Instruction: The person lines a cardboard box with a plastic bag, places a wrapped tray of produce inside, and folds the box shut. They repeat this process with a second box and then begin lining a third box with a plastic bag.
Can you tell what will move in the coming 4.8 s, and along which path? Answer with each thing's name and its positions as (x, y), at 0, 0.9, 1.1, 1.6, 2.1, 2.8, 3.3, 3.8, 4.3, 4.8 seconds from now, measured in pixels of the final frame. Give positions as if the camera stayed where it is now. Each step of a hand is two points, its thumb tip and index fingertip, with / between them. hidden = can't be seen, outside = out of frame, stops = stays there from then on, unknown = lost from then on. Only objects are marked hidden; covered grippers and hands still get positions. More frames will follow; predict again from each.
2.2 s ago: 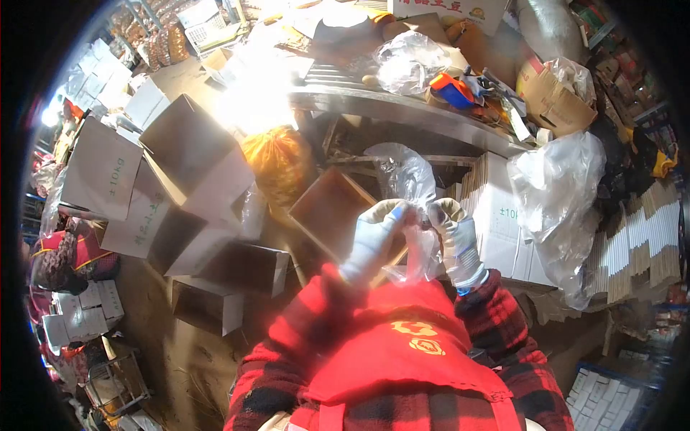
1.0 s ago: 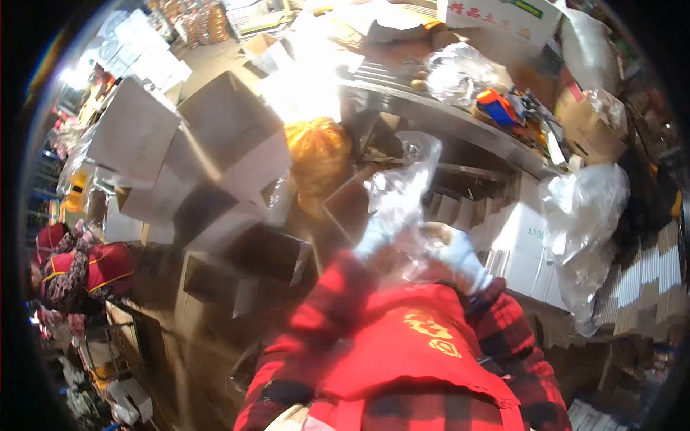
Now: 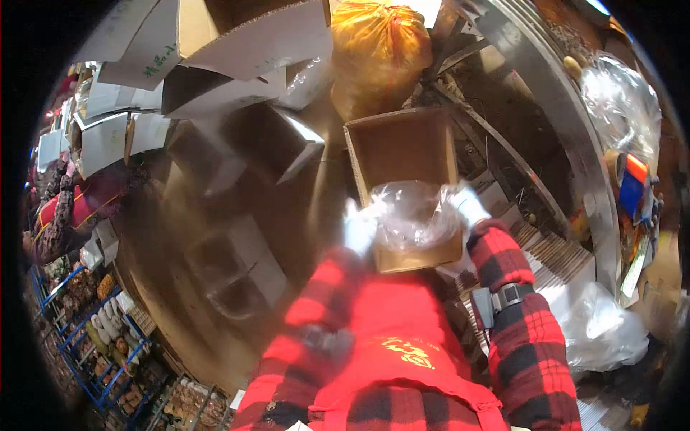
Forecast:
clear plastic bag: (413, 215) (415, 141) (397, 176) (385, 210) (387, 133) (308, 51) (171, 129) (185, 216) (164, 184) (148, 153)
white cardboard box with green print: (404, 178) (404, 178) (404, 178) (387, 192) (381, 119) (332, 85) (176, 131) (181, 215) (163, 188) (156, 156)
white cardboard box with green print: hidden hidden hidden hidden hidden (258, 318) (258, 318) (258, 318) (258, 318) (276, 338)
left hand: (376, 213)/(375, 207) (350, 116)/(353, 121) (336, 167)/(340, 167) (321, 267)/(320, 261) (323, 145)/(327, 146) (243, 158)/(244, 163) (177, 178)/(177, 183) (147, 231)/(144, 237) (148, 177)/(146, 177) (169, 135)/(168, 132)
right hand: (446, 195)/(443, 190) (481, 144)/(483, 145) (470, 185)/(467, 184) (428, 289)/(427, 288) (436, 133)/(436, 135) (429, 119)/(429, 116) (238, 140)/(237, 132) (229, 149)/(237, 147) (220, 139)/(226, 138) (259, 117)/(267, 118)

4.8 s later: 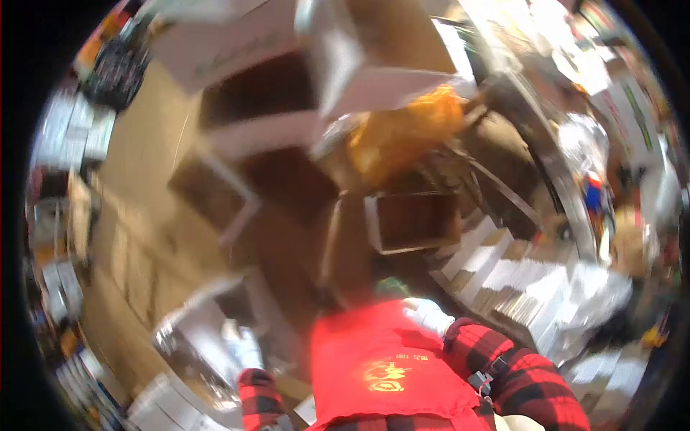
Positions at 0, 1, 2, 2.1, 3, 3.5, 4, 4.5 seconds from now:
clear plastic bag: (199, 345) hidden outside hidden hidden hidden hidden hidden
white cardboard box with green print: (210, 343) outside outside hidden hidden hidden hidden hidden
white cardboard box with green print: (377, 428) outside outside outside (534, 336) (496, 322) stops
white cardboard box with green print: hidden (455, 414) (455, 414) (455, 414) (455, 414) (455, 414) (455, 414) (453, 377)
left hand: (243, 330)/(231, 322) (455, 359)/(456, 357) (468, 370)/(465, 369) (466, 368)/(465, 367) (515, 353)/(514, 345) (476, 344)/(474, 338) (464, 326)/(463, 318) (468, 335)/(475, 327)
right hand: (405, 311)/(401, 304) outside outside outside (533, 414)/(534, 413) (504, 373)/(503, 372) (495, 396)/(494, 393) (459, 378)/(449, 380)

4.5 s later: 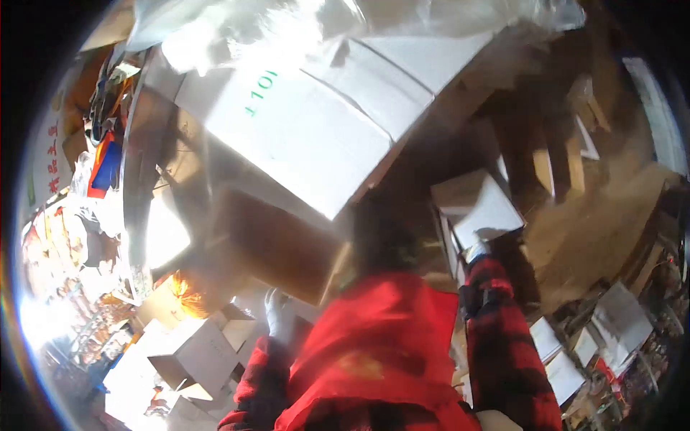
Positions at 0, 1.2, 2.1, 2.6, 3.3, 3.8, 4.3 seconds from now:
white cardboard box with green print: (477, 215) outside (183, 322) (234, 264) (143, 297) stops
clear plastic bag: hidden hidden hidden hidden outside outside (115, 253)
left hand: (287, 301)/(276, 289) (361, 305)/(364, 292) (222, 341)/(196, 325) (229, 317)/(201, 309) (175, 122)/(184, 93) (282, 292)/(329, 230) (168, 370)/(161, 353)

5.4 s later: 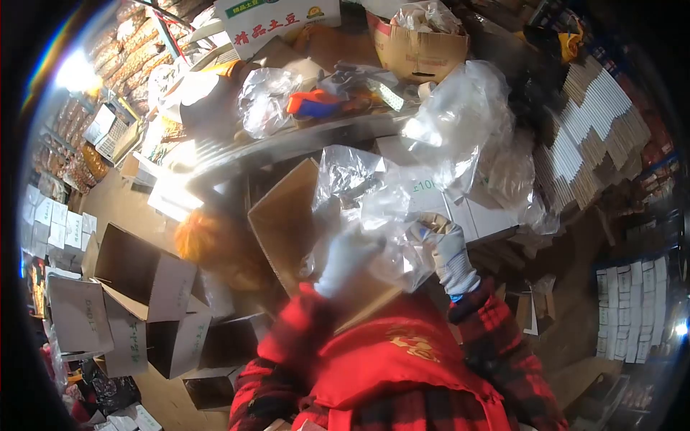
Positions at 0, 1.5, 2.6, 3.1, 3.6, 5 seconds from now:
clear plastic bag: (367, 210) (365, 220) (343, 233) (351, 244) (304, 227) (328, 205)
left hand: (379, 244)/(369, 227) (390, 251)/(385, 237) (287, 237)/(280, 221) (319, 248)/(314, 231) (259, 315)/(263, 309) (265, 191)/(270, 197)
right hand: (414, 228)/(412, 215) (399, 230)/(395, 231) (402, 237)/(402, 231) (361, 251)/(354, 247) (411, 285)/(416, 279) (394, 163)/(392, 170)

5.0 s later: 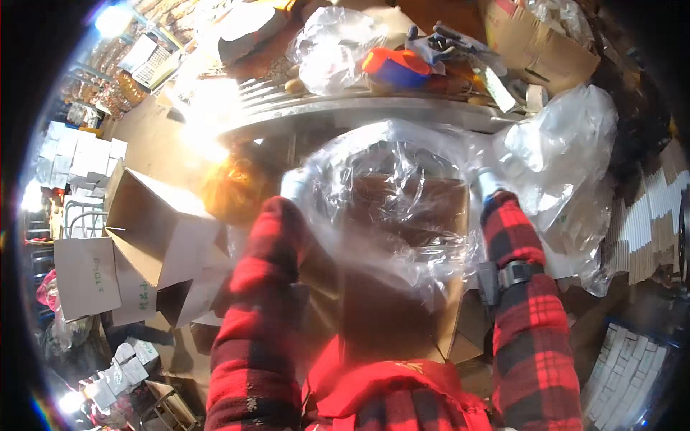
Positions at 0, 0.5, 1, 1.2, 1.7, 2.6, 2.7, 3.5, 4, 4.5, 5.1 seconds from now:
white cardboard box with green print: hidden hidden hidden hidden (343, 257) (343, 257) (343, 257) (343, 257) (343, 257) (373, 245) (390, 247)
white cardboard box with green print: (401, 269) (401, 269) (401, 269) (392, 244) (411, 248) (293, 272) (277, 300) (287, 402) (280, 415) (265, 406) hidden
clear plastic bag: (390, 199) (398, 242) (398, 236) (393, 235) (425, 240) (290, 272) (274, 299) (282, 402) (288, 416) (263, 420) hidden
left hand: (316, 167)/(320, 174) (296, 261)/(300, 256) (342, 335)/(342, 329) (340, 305)/(333, 304) (358, 273)/(359, 269) (332, 383)/(324, 371) (339, 410)/(329, 394) outside/(279, 430) (288, 424)/(284, 424) (296, 388)/(285, 384) (328, 337)/(330, 331)
right hand: (478, 168)/(472, 174) (492, 276)/(493, 279) (442, 345)/(437, 339) (442, 294)/(432, 292) (459, 271)/(463, 269) (337, 273)/(334, 268) (306, 294)/(304, 291) (299, 398)/(300, 397) (299, 399)/(300, 388) (417, 289)/(422, 279) (424, 371)/(423, 372)

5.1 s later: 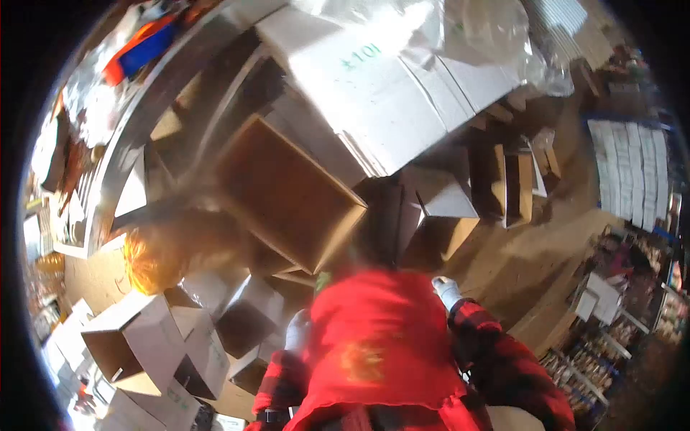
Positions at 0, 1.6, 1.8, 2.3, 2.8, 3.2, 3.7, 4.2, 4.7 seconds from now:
white cardboard box with green print: (440, 215) (529, 271) (545, 286) (569, 301) (549, 280) (587, 261) (640, 197) (209, 258) (279, 191)
white cardboard box with green print: hidden (441, 270) (455, 239) (540, 236) (483, 192) (486, 216) hidden hidden hidden
left hand: (308, 319)/(307, 311) (347, 287)/(342, 265) (455, 265)/(458, 234) (513, 290)/(547, 256) (447, 219)/(453, 207) (462, 249)/(454, 245) (349, 229)/(345, 213) (220, 331)/(210, 297) (249, 264)/(217, 253)
right hand: (432, 278)/(432, 279) (568, 316)/(564, 305) (576, 352)/(572, 334) (570, 376)/(572, 366) (567, 333)/(559, 339) (601, 343)/(595, 335) (630, 338)/(646, 305) (391, 324)/(388, 315) (434, 223)/(420, 205)

